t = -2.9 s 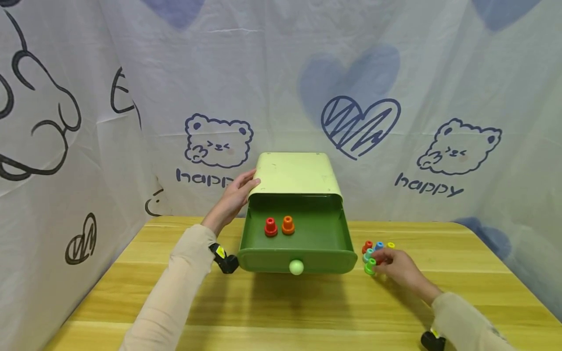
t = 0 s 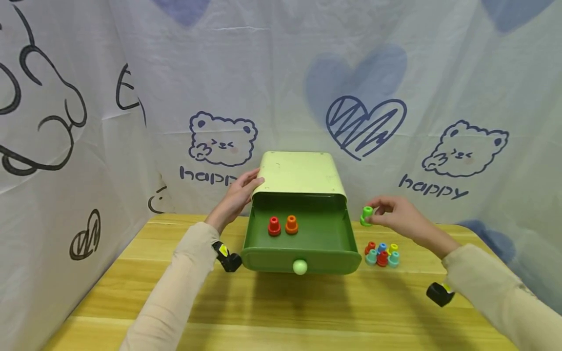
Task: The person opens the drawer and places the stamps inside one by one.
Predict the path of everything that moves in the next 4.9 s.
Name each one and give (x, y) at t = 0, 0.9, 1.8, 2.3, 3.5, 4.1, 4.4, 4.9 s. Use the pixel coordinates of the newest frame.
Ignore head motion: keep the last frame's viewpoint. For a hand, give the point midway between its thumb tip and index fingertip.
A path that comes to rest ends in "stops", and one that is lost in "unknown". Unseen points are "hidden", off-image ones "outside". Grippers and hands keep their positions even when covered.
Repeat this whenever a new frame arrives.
green stamp: (367, 215) (352, 199) (333, 201) (323, 210) (311, 223) stops
right hand: (358, 214) (346, 198) (328, 199) (319, 208) (308, 220) (308, 221) (308, 219) (311, 212)

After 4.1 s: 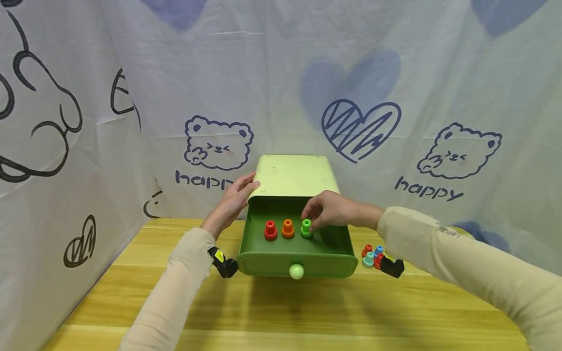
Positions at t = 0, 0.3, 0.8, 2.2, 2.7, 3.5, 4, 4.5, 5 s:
green drawer with round knob: (298, 248) (298, 248) (298, 248) (298, 248) (298, 247) (298, 231) (296, 223) (297, 214) (295, 208)
right hand: (304, 224) (305, 222) (307, 216) (299, 272) (290, 275) (292, 251) (291, 238) (291, 226) (290, 219)

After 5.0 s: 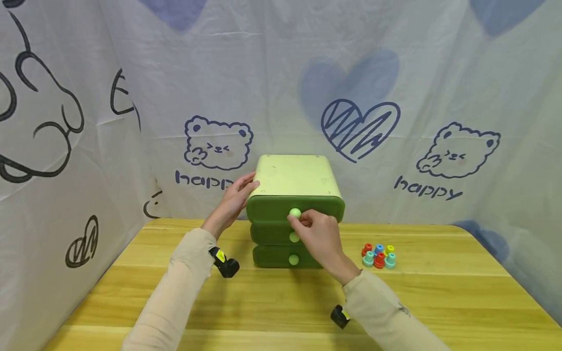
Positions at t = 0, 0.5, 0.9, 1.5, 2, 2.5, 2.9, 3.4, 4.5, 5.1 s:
green drawer with round knob: (285, 233) (285, 233) (285, 233) (294, 233) (293, 233) (294, 238) (294, 240) (296, 247) (296, 257) (298, 264)
right hand: (290, 218) (290, 213) (290, 214) (293, 236) (289, 240) (289, 245) (290, 249) (291, 255) (290, 275) (293, 286)

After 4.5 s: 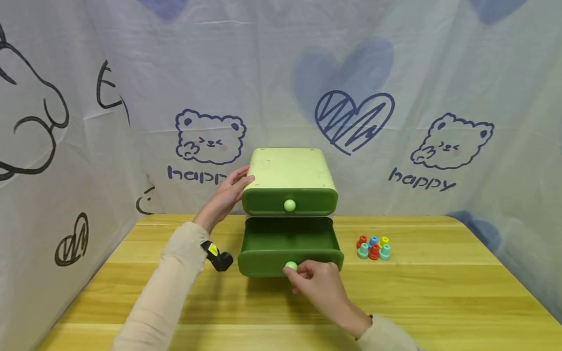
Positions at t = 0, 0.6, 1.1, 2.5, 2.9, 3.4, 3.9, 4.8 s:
right hand: (285, 270) (288, 281) (286, 285) (353, 230) (375, 232) (380, 240) stops

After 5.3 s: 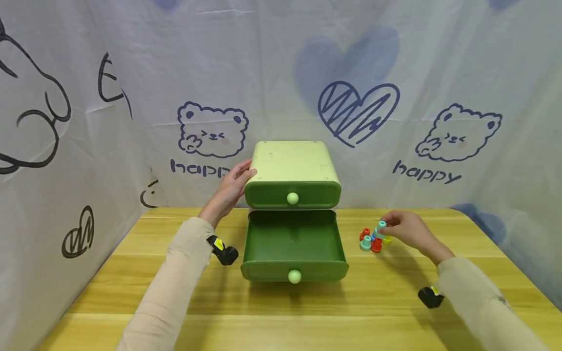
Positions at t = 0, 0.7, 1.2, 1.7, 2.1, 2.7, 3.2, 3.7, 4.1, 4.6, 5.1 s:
light turquoise stamp: (380, 230) (359, 224) (343, 223) (327, 227) (316, 234) (303, 238) (292, 242) (289, 244) stops
right hand: (372, 225) (352, 221) (338, 220) (323, 224) (312, 231) (299, 236) (289, 239) (286, 240) (285, 240) (286, 237) (304, 227)

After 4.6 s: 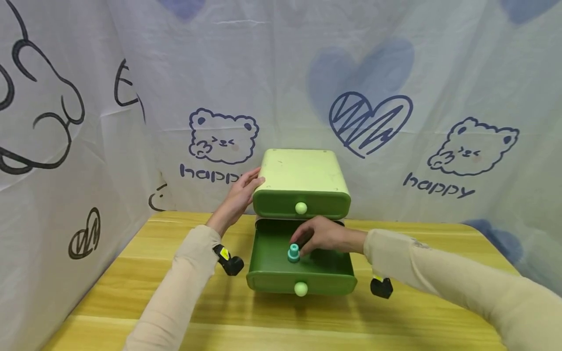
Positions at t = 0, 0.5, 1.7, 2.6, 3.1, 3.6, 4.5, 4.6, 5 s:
red stamp: (386, 261) (386, 261) (386, 261) (386, 261) (386, 259) (387, 260) (388, 251) (386, 250) (375, 248)
right hand: (293, 246) (312, 237) (373, 230) (379, 248) (380, 251) (379, 253) (380, 244) (378, 244) (367, 242)

